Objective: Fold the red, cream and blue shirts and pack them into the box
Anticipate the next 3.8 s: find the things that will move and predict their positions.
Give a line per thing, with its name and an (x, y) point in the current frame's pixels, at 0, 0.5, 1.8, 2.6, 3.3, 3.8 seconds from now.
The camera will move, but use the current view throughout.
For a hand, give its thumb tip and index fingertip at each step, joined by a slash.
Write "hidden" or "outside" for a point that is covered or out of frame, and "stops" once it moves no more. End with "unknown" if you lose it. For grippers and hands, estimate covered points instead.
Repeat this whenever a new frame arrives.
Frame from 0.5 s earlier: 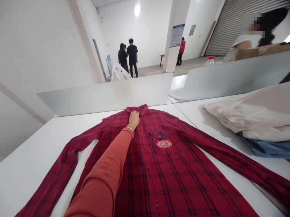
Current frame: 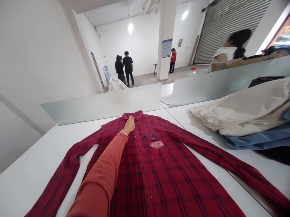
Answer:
red plaid shirt: (140, 159) (143, 169) hidden (142, 193) (143, 172) (143, 165)
left hand: (133, 122)/(136, 121) (139, 143)/(140, 144) (146, 169)/(147, 167) (114, 120)/(129, 125) (123, 158)/(126, 147) (116, 155)/(124, 149)

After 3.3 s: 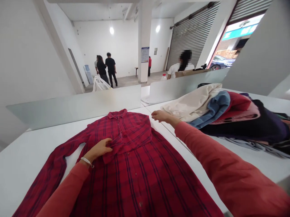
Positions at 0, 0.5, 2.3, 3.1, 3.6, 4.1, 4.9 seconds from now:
red plaid shirt: (129, 158) (129, 153) (130, 156) (126, 156) (121, 168) (112, 174) (128, 154)
left hand: (112, 149)/(114, 141) (106, 148)/(112, 142) (92, 134)/(91, 134) (42, 184)/(35, 183) (1, 207)/(8, 195) outside (100, 146)/(99, 142)
right hand: (153, 118)/(151, 117) (151, 118)/(145, 118) unknown

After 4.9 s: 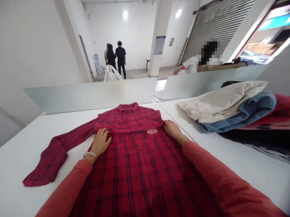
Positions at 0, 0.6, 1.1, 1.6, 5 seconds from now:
left hand: (110, 137)/(109, 132) (108, 138)/(106, 129) (93, 134)/(96, 129) (90, 134)/(95, 128) (107, 124)/(105, 123)
right hand: (165, 125)/(164, 124) (170, 126)/(167, 125) (170, 126)/(168, 125) (168, 125)/(167, 125) (195, 167)/(187, 164)

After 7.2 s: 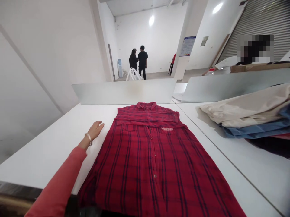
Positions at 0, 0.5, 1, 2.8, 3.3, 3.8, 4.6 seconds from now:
red plaid shirt: (152, 143) (153, 147) (154, 149) hidden (159, 144) (154, 137) (151, 137)
left hand: (107, 124)/(105, 123) (73, 183)/(75, 189) (87, 196)/(92, 191) unknown

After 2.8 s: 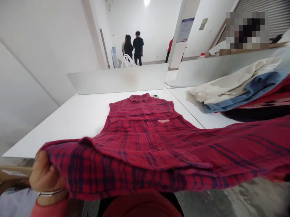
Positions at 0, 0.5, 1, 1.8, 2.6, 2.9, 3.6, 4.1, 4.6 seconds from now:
red plaid shirt: hidden (148, 116) (146, 115) (144, 116) (142, 115) (142, 115) (144, 113) (143, 115) (136, 124)

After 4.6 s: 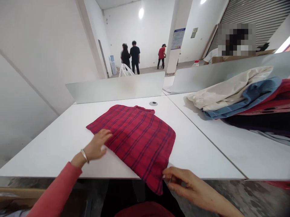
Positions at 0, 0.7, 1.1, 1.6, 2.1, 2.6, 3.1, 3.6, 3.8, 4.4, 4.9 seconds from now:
red plaid shirt: (136, 137) (136, 138) (134, 139) (134, 145) (125, 139) (127, 140) (124, 139) (122, 141) stops
left hand: (103, 148)/(111, 136) (150, 181)/(155, 172) (137, 180)/(144, 170) (127, 189)/(136, 176) (88, 146)/(102, 141) (99, 136)/(100, 135) (99, 137)/(100, 131) (109, 149)/(108, 139) (109, 148)/(108, 139) (121, 169)/(122, 152) (112, 175)/(116, 163)
right hand: (168, 183)/(162, 180) (186, 168)/(182, 162) (173, 157)/(173, 139) (172, 147)/(167, 142) (162, 121)/(164, 123) (133, 125)/(132, 127) (128, 120)/(129, 117) (123, 130)/(123, 125) (122, 129)/(122, 123) (128, 134)/(127, 128) (152, 142)/(145, 135)

